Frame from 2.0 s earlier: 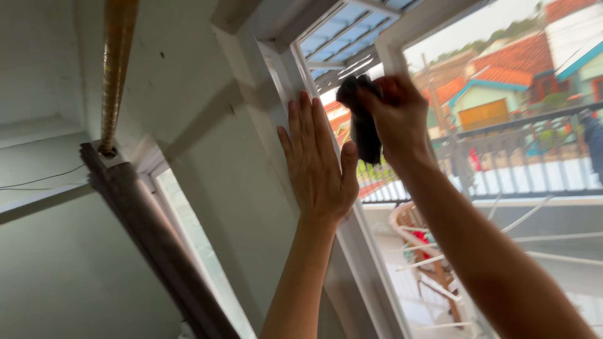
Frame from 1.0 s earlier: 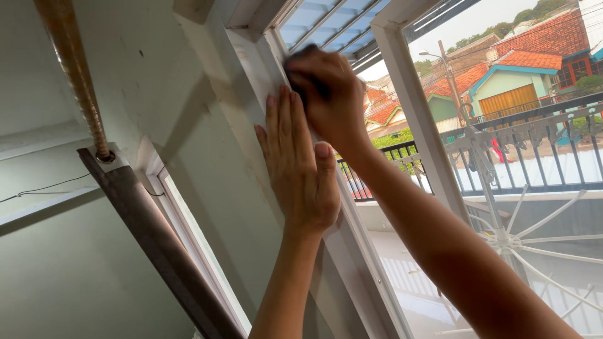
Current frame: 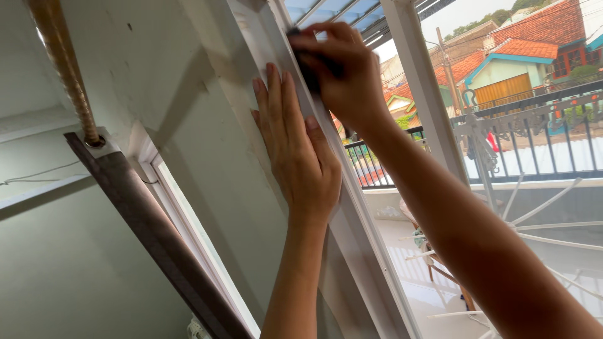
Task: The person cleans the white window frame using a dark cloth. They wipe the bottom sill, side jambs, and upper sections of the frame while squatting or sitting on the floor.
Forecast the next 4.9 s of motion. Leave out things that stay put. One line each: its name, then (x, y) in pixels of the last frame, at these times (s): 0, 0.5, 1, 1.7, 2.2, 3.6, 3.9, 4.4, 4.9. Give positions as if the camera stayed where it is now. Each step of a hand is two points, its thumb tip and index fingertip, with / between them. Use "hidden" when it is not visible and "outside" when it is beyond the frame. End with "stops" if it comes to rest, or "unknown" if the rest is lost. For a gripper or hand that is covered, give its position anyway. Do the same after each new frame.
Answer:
dark cleaning cloth: (311, 60) (302, 55) (311, 71) (328, 99) (311, 91) (332, 140) (308, 60) (321, 113) (348, 177)
left hand: (306, 119)/(287, 73) (305, 120)/(294, 74) (306, 117)/(292, 75) (310, 115)/(288, 76) (301, 119)/(285, 82) (295, 116)/(278, 78) (296, 115)/(279, 76) (294, 118)/(279, 80) (301, 128)/(286, 97)
right hand: (309, 60)/(293, 41) (304, 43)/(290, 21) (310, 70)/(289, 46) (322, 92)/(307, 67) (316, 87)/(303, 63) (321, 140)/(315, 104) (306, 60)/(301, 49) (321, 124)/(317, 88) (339, 162)/(329, 129)

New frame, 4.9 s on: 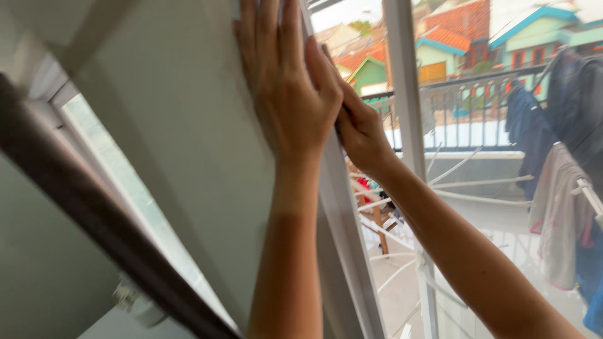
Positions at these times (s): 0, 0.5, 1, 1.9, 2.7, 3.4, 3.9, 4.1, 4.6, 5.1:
dark cleaning cloth: (339, 115) (324, 59) (309, 11) (328, 66) outside (320, 76) (343, 151) (350, 197) (309, 58) (320, 33)
left hand: (307, 43)/outside (323, 70)/(304, 21) (325, 76)/(298, 27) (316, 83)/(300, 26) (304, 86)/(282, 32) (307, 78)/(284, 36) (296, 90)/(282, 37) (295, 91)/(279, 38) (295, 91)/(284, 39) (293, 95)/(280, 43)
right hand: (332, 97)/(326, 56) (327, 73)/(325, 33) (314, 28)/outside (331, 58)/(324, 20) outside (299, 74)/(326, 65) (330, 154)/(343, 139) (338, 196)/(350, 181) (310, 43)/(328, 45) (322, 53)/(310, 22)

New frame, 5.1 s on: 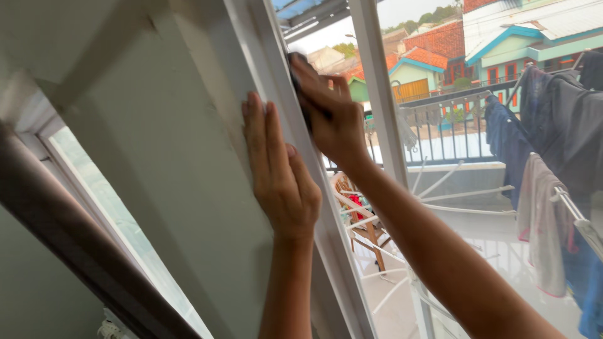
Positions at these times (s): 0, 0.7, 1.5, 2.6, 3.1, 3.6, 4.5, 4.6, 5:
dark cleaning cloth: (303, 87) (346, 188) (324, 133) (352, 231) (336, 178) (310, 102) (334, 171) (329, 128) (321, 124)
left hand: (282, 145)/(269, 104) (282, 151)/(271, 107) (286, 149)/(275, 107) (317, 192)/(290, 150) (320, 215)/(291, 182) (304, 217)/(293, 183) (299, 216)/(291, 184) stops
right hand: (306, 102)/(295, 79) (351, 189)/(347, 163) (332, 131)/(316, 98) (354, 247)/(353, 223) (344, 187)/(328, 170) (319, 116)/(309, 97) (338, 170)/(325, 163) (323, 129)/(323, 117) (311, 130)/(298, 103)

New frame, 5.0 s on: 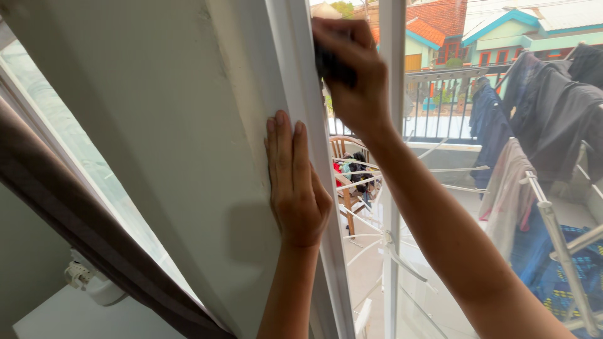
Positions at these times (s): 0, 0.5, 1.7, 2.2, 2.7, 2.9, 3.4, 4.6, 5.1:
dark cleaning cloth: (332, 62) (346, 210) (301, 101) (353, 228) (332, 151) (327, 104) (341, 197) (330, 137) (349, 240)
left hand: (299, 157)/(298, 124) (299, 156)/(295, 122) (307, 178)/(293, 138) (327, 181)/(305, 136) (326, 182)/(306, 137) (322, 180)/(306, 137) (319, 177)/(308, 134) (322, 180)/(310, 136) (323, 182)/(311, 136)
right hand: (319, 68)/(311, 33) (338, 220)/(333, 212) (304, 112)/(306, 89) (352, 220)/(348, 208) (336, 138)/(329, 123) (320, 95)/(318, 75) (337, 205)/(333, 196) (327, 139)/(326, 125) (344, 243)/(345, 233)

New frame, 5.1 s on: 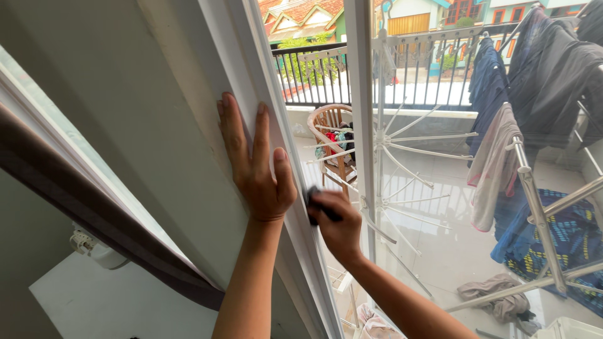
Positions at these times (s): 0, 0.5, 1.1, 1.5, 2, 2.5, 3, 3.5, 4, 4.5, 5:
dark cleaning cloth: (318, 205) (269, 12) (318, 204) (297, 101) (289, 62) (328, 230) (308, 156) (320, 193) (335, 243) (313, 191) (304, 176)
left hand: (274, 148)/(260, 105) (272, 151)/(263, 109) (271, 151)/(260, 107) (274, 155)/(262, 112) (274, 157)/(264, 114) (277, 152)/(266, 110) (279, 151)/(267, 109) (281, 151)/(270, 107) (289, 165)/(270, 123) (284, 191)/(264, 158) (288, 190)/(265, 159)
right hand: (313, 208)/(314, 198) (254, 10)/outside (311, 207)/(313, 197) (288, 99)/(293, 96) (279, 54)/(283, 54) (320, 230)/(320, 219) (303, 158)/(306, 143) (313, 189)/(316, 181) (331, 241)/(331, 231) (301, 191)/(314, 174) (295, 182)/(306, 161)

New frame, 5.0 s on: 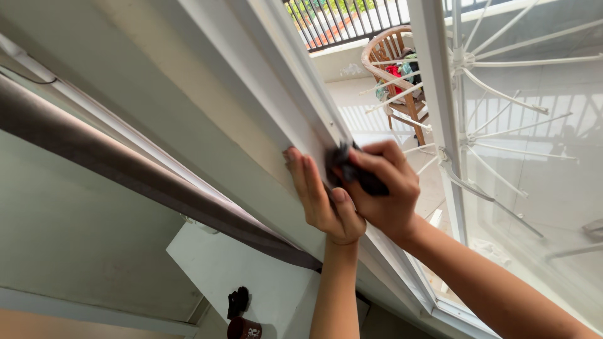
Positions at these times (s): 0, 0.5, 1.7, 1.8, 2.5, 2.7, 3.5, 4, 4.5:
dark cleaning cloth: (352, 168) (380, 169) (346, 118) (359, 144) (344, 116) (369, 172) (362, 148) (350, 141) (381, 190)
left hand: (335, 189)/(305, 157) (349, 194)/(316, 154) (350, 194)/(324, 152) (350, 193)/(325, 152) (346, 192)/(325, 151) (346, 195)/(325, 153) (348, 194)/(324, 152) (339, 194)/(317, 152) (332, 189)/(316, 152)
right hand: (344, 173)/(353, 152) (373, 179)/(374, 162) (334, 129)/(334, 115) (349, 154)/(349, 141) (335, 135)/(335, 119) (363, 180)/(360, 167) (349, 156)/(349, 142) (346, 137)/(340, 124) (367, 189)/(364, 178)

